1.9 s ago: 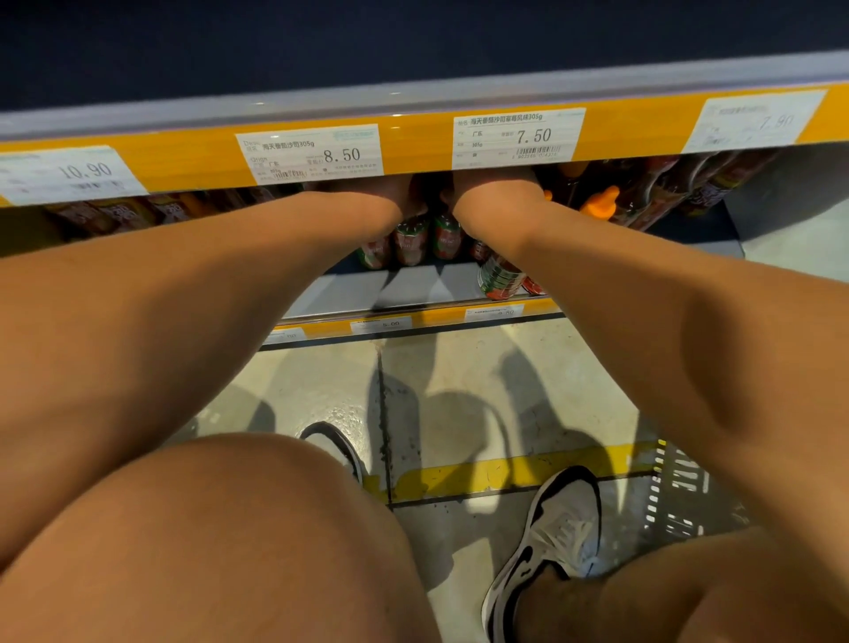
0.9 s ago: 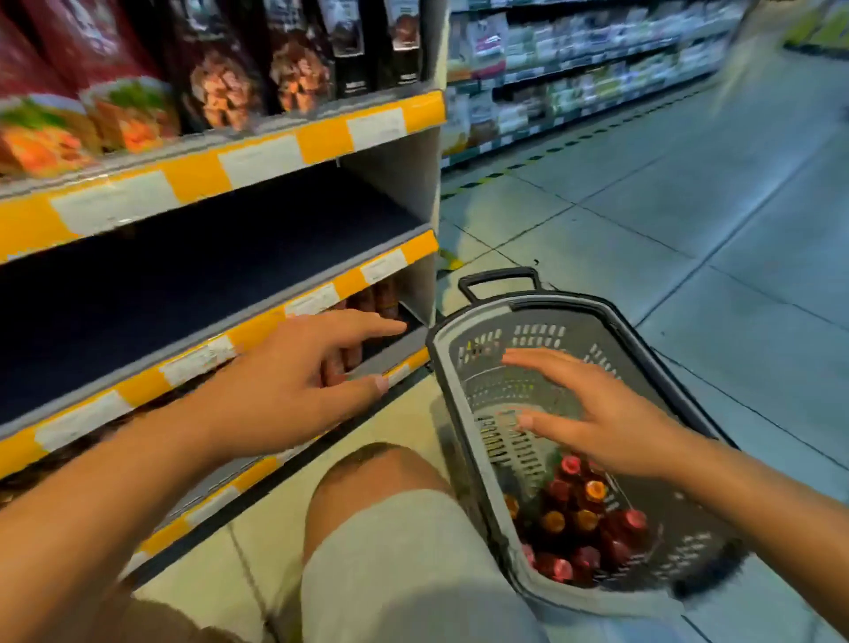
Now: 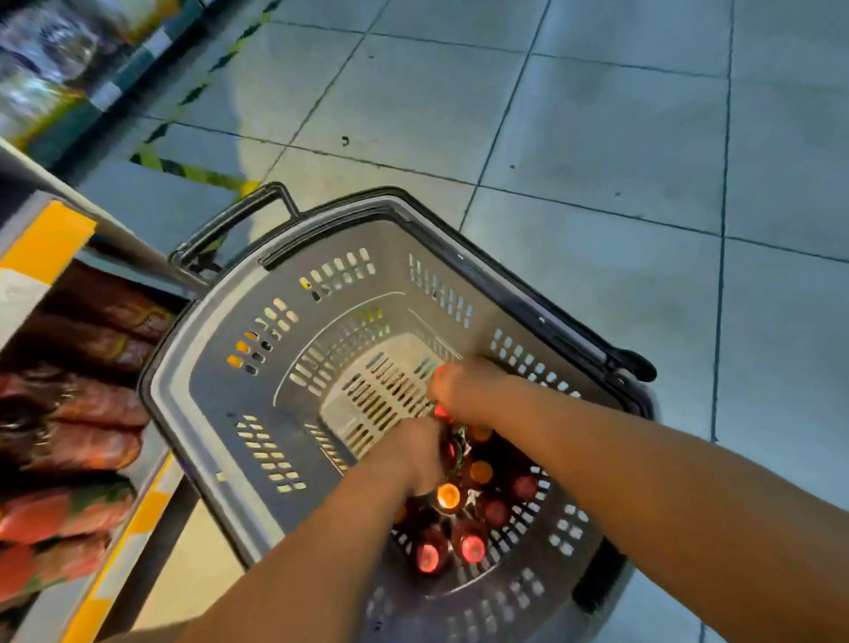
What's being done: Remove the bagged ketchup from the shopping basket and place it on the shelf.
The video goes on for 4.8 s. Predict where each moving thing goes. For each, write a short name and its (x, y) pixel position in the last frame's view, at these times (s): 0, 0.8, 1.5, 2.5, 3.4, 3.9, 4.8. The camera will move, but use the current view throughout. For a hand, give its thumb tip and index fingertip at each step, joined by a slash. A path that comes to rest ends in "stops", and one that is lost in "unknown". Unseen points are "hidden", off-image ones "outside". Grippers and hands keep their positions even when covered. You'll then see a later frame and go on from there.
small red-capped ketchup bottle with green label: (422, 488) (409, 451) outside outside outside outside (4, 639)
small red-capped ketchup bottle with green label: (444, 420) (414, 414) (59, 520) outside outside outside outside
left hand: (444, 465)/(441, 447) (399, 429)/(390, 424) outside unknown
right hand: (448, 407)/(444, 398) (421, 394)/(427, 393) (147, 328)/(154, 308) outside outside outside outside

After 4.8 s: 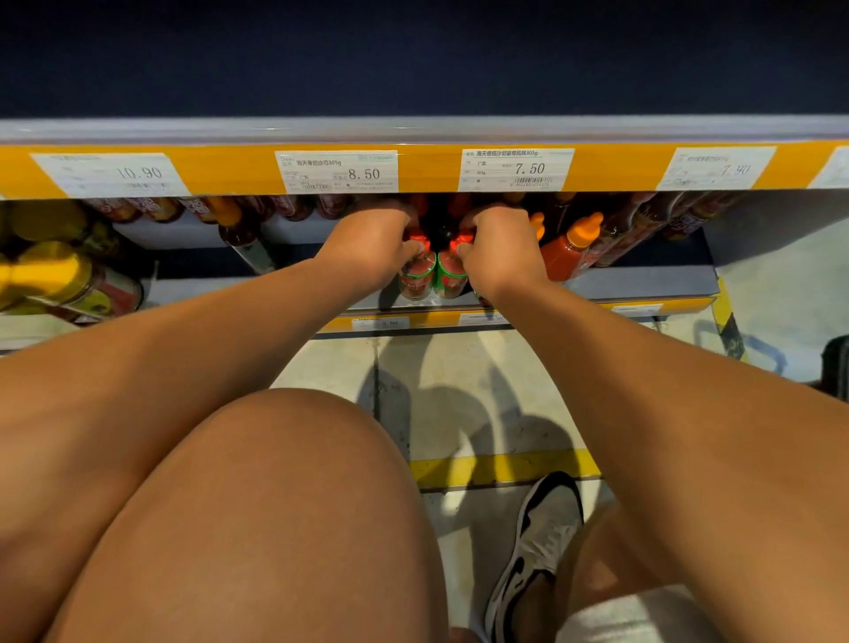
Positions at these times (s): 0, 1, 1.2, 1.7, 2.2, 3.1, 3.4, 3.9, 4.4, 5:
small red-capped ketchup bottle with green label: (848, 590) (848, 590) (848, 590) (848, 590) (848, 590) outside outside outside hidden (358, 322)
orange-capped sauce bottle with green label: (694, 586) (694, 586) (694, 586) (694, 586) (694, 586) (813, 599) outside outside hidden (129, 334)
left hand: (420, 239)/(399, 247) (403, 271)/(398, 237) (461, 277)/(468, 222) outside outside (742, 591)/(740, 572) outside outside unknown
right hand: (469, 240)/(472, 241) (484, 297)/(472, 251) (592, 317)/(575, 236) outside outside outside outside outside unknown

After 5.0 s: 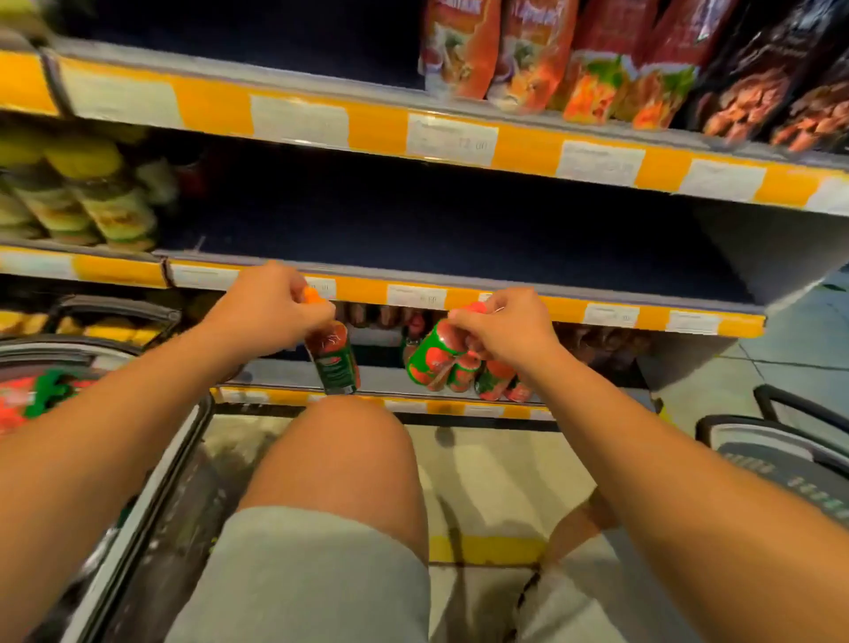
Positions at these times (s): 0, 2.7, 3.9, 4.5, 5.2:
small red-capped ketchup bottle with green label: (439, 350) (409, 363) stops
orange-capped sauce bottle with green label: (330, 350) (386, 342) hidden hidden hidden
left hand: (329, 309)/(303, 326) (378, 332)/(374, 336) (558, 317)/(560, 306) outside outside
right hand: (449, 313)/(472, 332) (410, 348)/(423, 351) (655, 373)/(648, 345) outside outside

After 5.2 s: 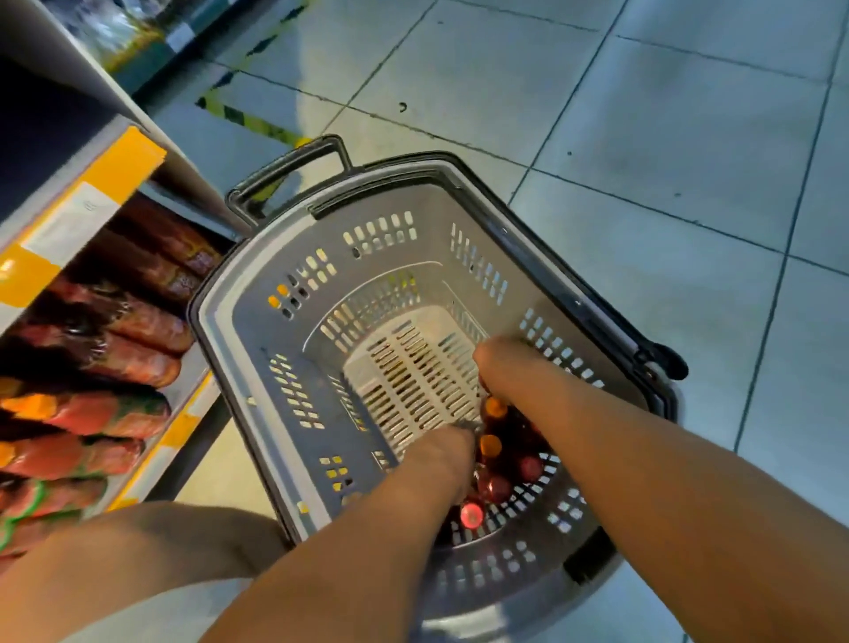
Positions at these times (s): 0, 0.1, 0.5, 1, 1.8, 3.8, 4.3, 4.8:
orange-capped sauce bottle with green label: (422, 467) (423, 457) (424, 426) outside outside outside outside outside
orange-capped sauce bottle with green label: (475, 367) (473, 364) (465, 352) (208, 234) outside outside outside outside
left hand: (453, 479)/(463, 446) (464, 468)/(477, 431) (430, 422)/(423, 399) outside outside outside unknown
right hand: (494, 389)/(492, 376) (496, 388)/(492, 376) (475, 338)/(478, 338) (259, 161)/(257, 146) outside outside outside outside

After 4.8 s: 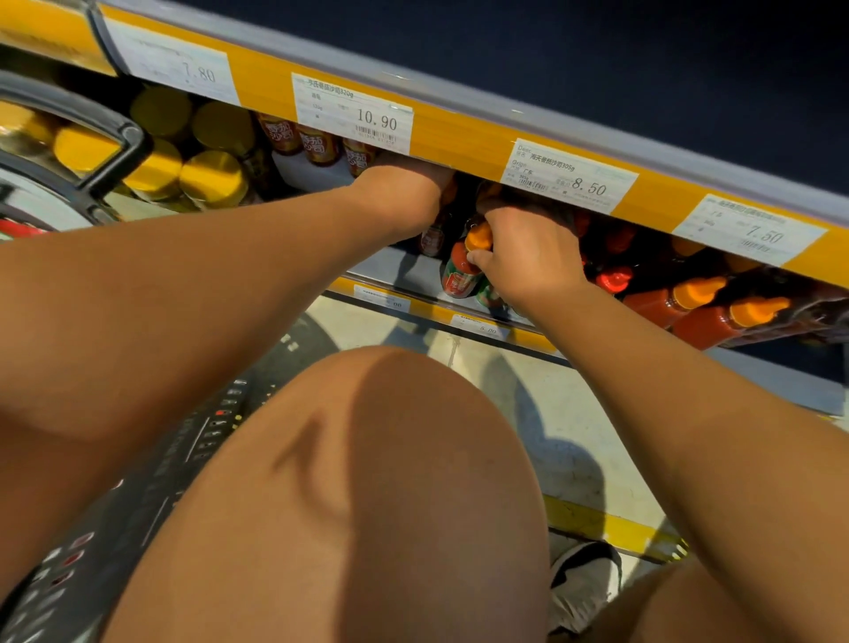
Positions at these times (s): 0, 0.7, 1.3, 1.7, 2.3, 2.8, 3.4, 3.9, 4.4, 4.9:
orange-capped sauce bottle with green label: (435, 231) hidden hidden hidden hidden hidden hidden hidden hidden (384, 238)
orange-capped sauce bottle with green label: outside outside outside outside hidden hidden outside hidden hidden (284, 204)
orange-capped sauce bottle with green label: outside outside outside outside hidden hidden outside hidden hidden (536, 268)
left hand: (431, 195)/(437, 182) (743, 355)/(787, 261) unknown
right hand: (472, 251)/(481, 234) outside outside outside outside outside outside unknown

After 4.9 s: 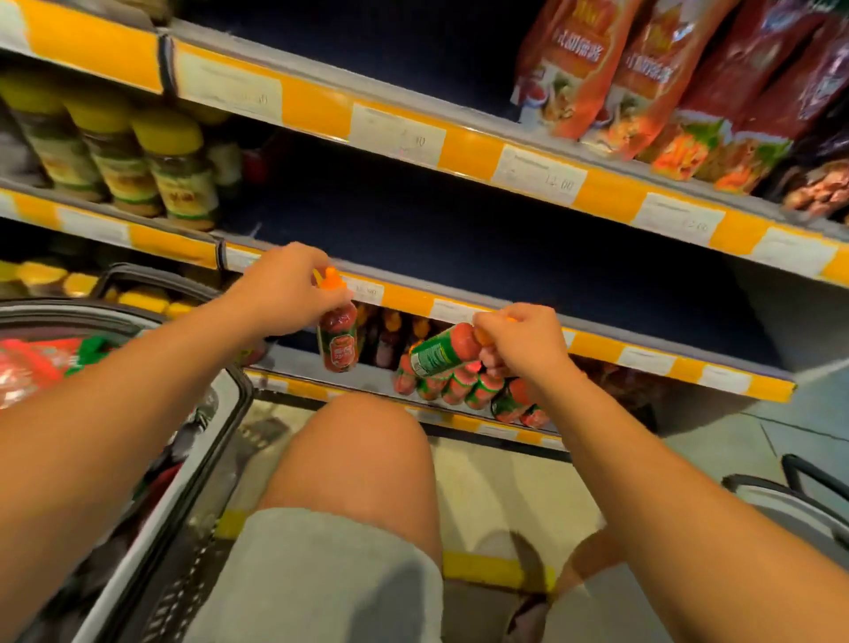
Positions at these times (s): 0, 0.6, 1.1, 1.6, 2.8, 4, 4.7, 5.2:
orange-capped sauce bottle with green label: (337, 329) (329, 356) (344, 354) (343, 356) (356, 356) hidden hidden hidden
orange-capped sauce bottle with green label: (448, 347) (385, 363) (378, 369) (375, 362) (379, 359) hidden hidden hidden
left hand: (353, 294)/(330, 297) (329, 334)/(320, 337) (351, 340)/(341, 344) (349, 331)/(338, 333) (360, 331)/(343, 335) outside outside outside
right hand: (475, 325)/(484, 343) (392, 346)/(404, 363) (372, 348)/(393, 364) (391, 341)/(399, 348) (397, 347)/(407, 338) outside outside outside

